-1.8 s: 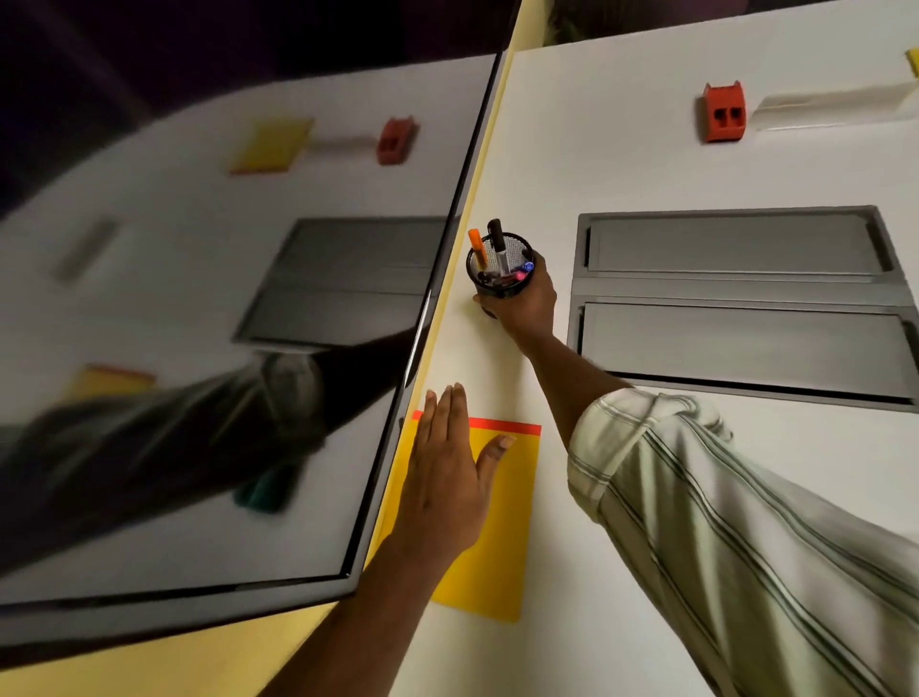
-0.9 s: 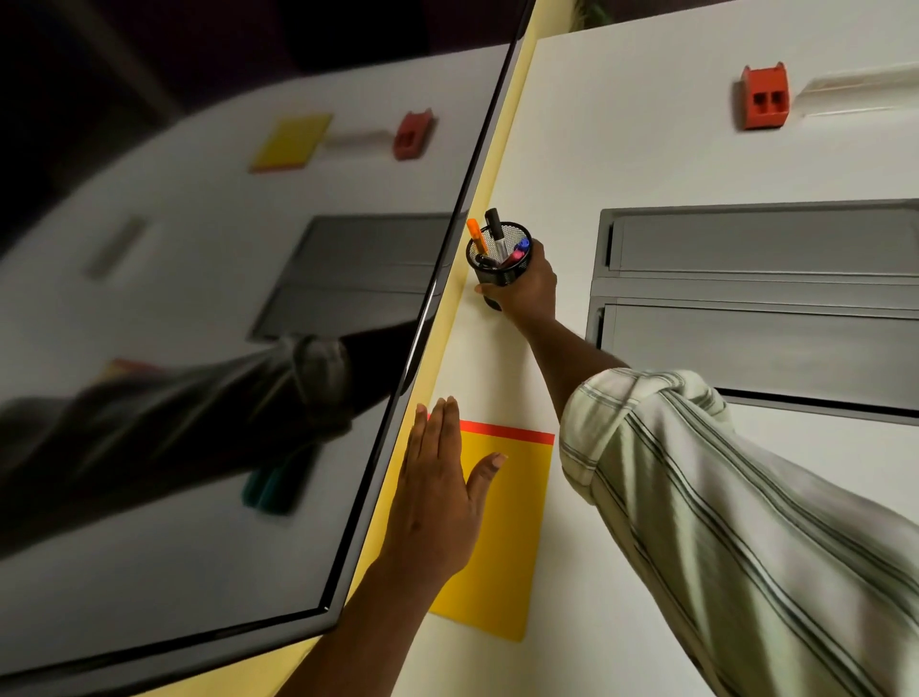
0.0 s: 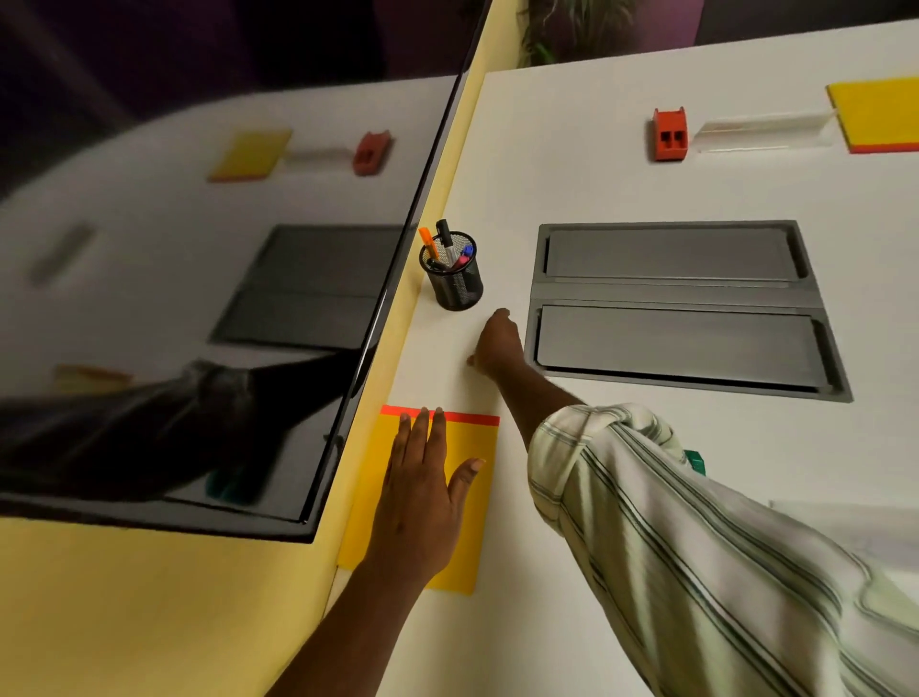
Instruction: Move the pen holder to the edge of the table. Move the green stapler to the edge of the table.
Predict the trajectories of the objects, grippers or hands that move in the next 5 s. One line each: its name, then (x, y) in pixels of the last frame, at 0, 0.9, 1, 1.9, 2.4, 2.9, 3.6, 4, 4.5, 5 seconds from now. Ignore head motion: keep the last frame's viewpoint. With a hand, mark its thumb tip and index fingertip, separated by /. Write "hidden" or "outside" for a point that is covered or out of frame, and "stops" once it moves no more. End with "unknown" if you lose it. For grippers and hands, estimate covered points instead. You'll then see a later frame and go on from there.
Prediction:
green stapler: (695, 461) (695, 461) (695, 461) (695, 461) (672, 483) (675, 479) (501, 355) (453, 359) (430, 358) (429, 369)
left hand: (473, 458)/(434, 401) (571, 653)/(524, 566) (579, 690)/(529, 591) outside/(553, 616) (590, 600)/(556, 545) (581, 597)/(557, 553) (576, 592)/(556, 549) (577, 593)/(558, 550) (569, 586)/(557, 554) (571, 586)/(557, 550)
right hand: (480, 334)/(501, 311) (572, 587)/(581, 531) (602, 636)/(612, 579) (708, 682)/(745, 635) (657, 566)/(720, 530) (653, 547)/(709, 513) (520, 407)/(530, 354) (477, 397)/(471, 350) (454, 390)/(451, 347) (458, 395)/(450, 355)

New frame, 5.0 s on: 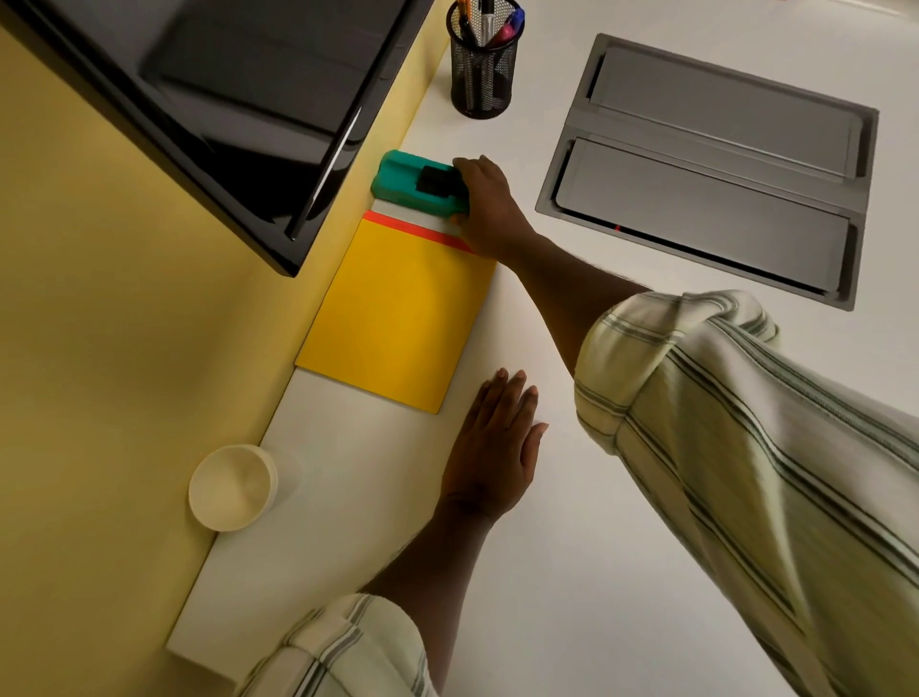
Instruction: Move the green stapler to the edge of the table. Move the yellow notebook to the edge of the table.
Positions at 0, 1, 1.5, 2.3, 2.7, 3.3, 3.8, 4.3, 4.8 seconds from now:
left hand: (540, 420)/(529, 391) (535, 423)/(528, 390) (532, 426)/(526, 391) (645, 552)/(637, 506) (684, 628)/(669, 582) outside outside/(915, 558) outside/(909, 534) outside/(901, 539)
right hand: (459, 215)/(460, 164) (474, 229)/(486, 169) (557, 355)/(573, 314) (732, 602)/(765, 573) outside/(830, 674) outside outside outside outside

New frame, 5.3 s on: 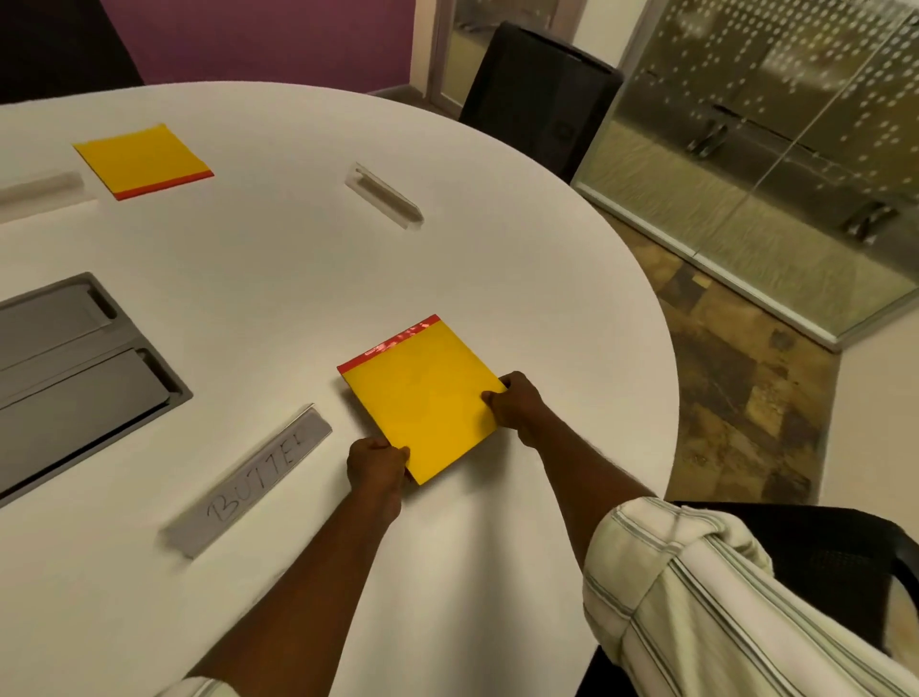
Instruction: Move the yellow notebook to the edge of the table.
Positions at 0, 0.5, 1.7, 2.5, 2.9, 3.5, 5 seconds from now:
yellow notebook with red binding: (427, 395) (392, 407) outside outside outside outside outside
left hand: (405, 455)/(401, 450) (347, 484)/(336, 463) outside outside outside outside outside
right hand: (485, 392)/(497, 387) (463, 419)/(475, 404) outside outside outside outside outside

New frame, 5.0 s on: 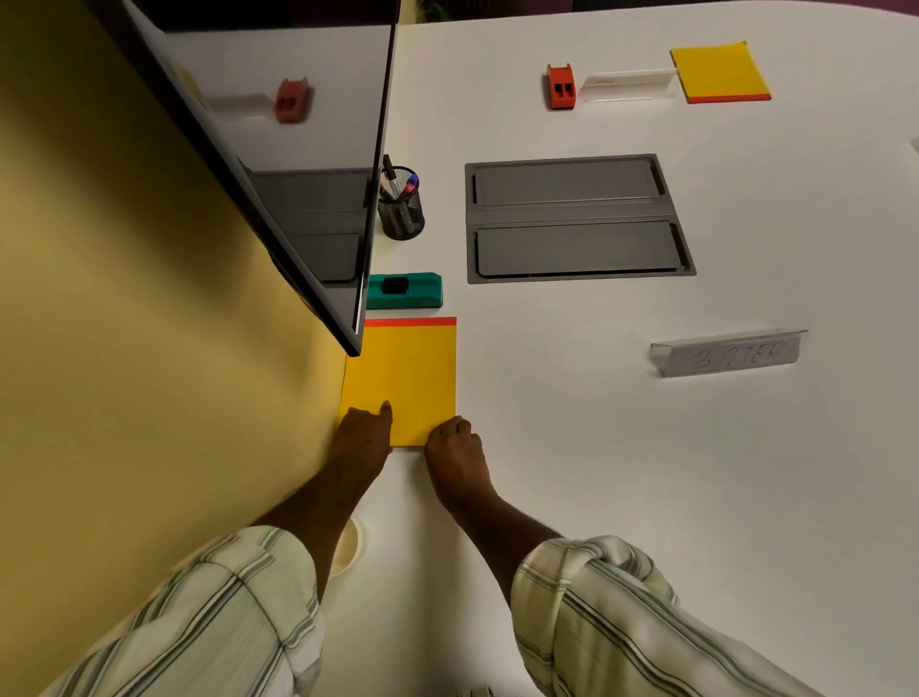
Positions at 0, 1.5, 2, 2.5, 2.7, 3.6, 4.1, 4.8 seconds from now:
yellow notebook with red binding: (401, 381) (411, 430) (411, 430) (411, 430) (411, 430) hidden hidden hidden
left hand: (389, 441)/(383, 394) (569, 533)/(563, 480) (691, 662)/(664, 598) outside outside outside outside unknown
right hand: (447, 447)/(448, 437) (595, 584)/(613, 536) outside/(758, 656) outside outside outside outside outside

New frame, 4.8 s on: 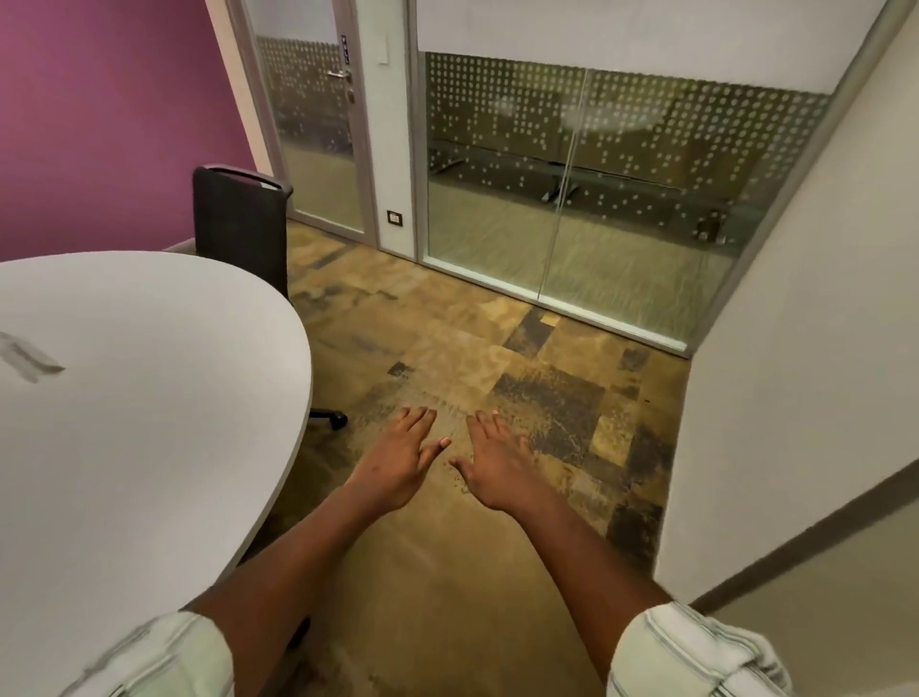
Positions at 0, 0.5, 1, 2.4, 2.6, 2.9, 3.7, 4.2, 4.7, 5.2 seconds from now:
left hand: (446, 433)/(433, 400) (452, 297)/(432, 277) (422, 194)/(406, 191) (339, 116)/(322, 118) (323, 112)/(302, 117) (293, 104)/(267, 111) (173, 112)/(146, 119) (102, 126)/(73, 134) (24, 147)/outside outside
right hand: (453, 450)/(470, 407) (453, 302)/(459, 273) (428, 210)/(434, 193) (341, 129)/(337, 120) (320, 124)/(315, 115) (288, 117)/(278, 108) (175, 129)/(159, 119) (98, 136)/(75, 131) (18, 155)/outside outside

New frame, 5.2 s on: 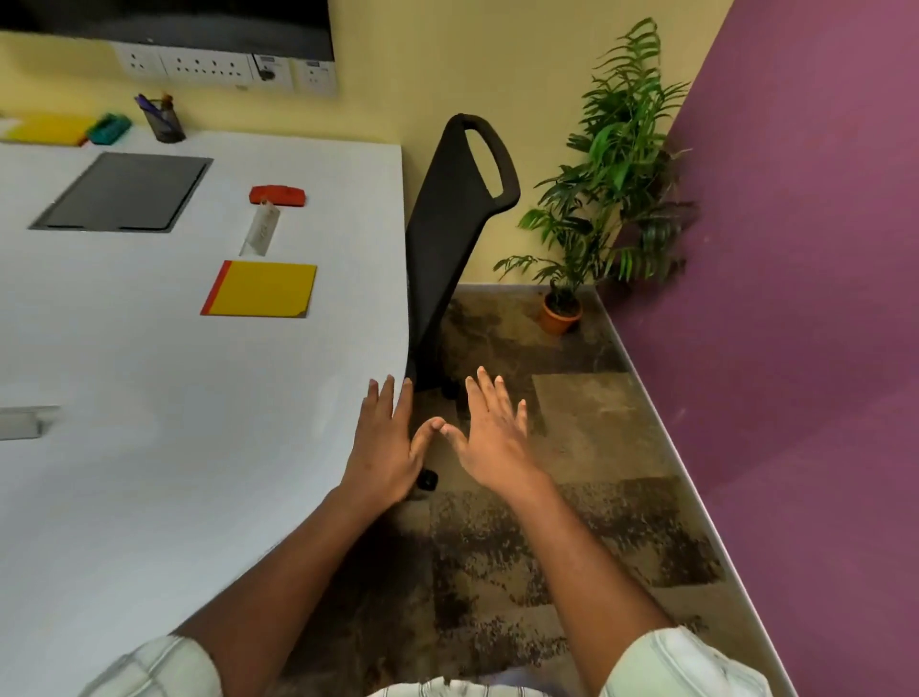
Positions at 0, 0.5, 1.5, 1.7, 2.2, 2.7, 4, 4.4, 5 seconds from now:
yellow notebook with red binding: (260, 289) (260, 289) (260, 289) (261, 295) (260, 295) (261, 297) (327, 315) (360, 325) (519, 337)
left hand: (434, 416)/(405, 371) (414, 322)/(371, 310) (248, 297)/(264, 318) (239, 306)/(264, 317) (249, 304)/(263, 321) (266, 306)/(267, 310) (318, 346)/(302, 346) (335, 363)/(316, 355) (501, 370)/(492, 348)
right hand: (440, 415)/(470, 368) (411, 335)/(412, 297) (275, 267)/(284, 255) (281, 268)/(292, 259) (283, 268)/(294, 262) (279, 271)/(296, 265) (376, 289)/(386, 279) (420, 312)/(433, 299) (570, 352)/(593, 343)

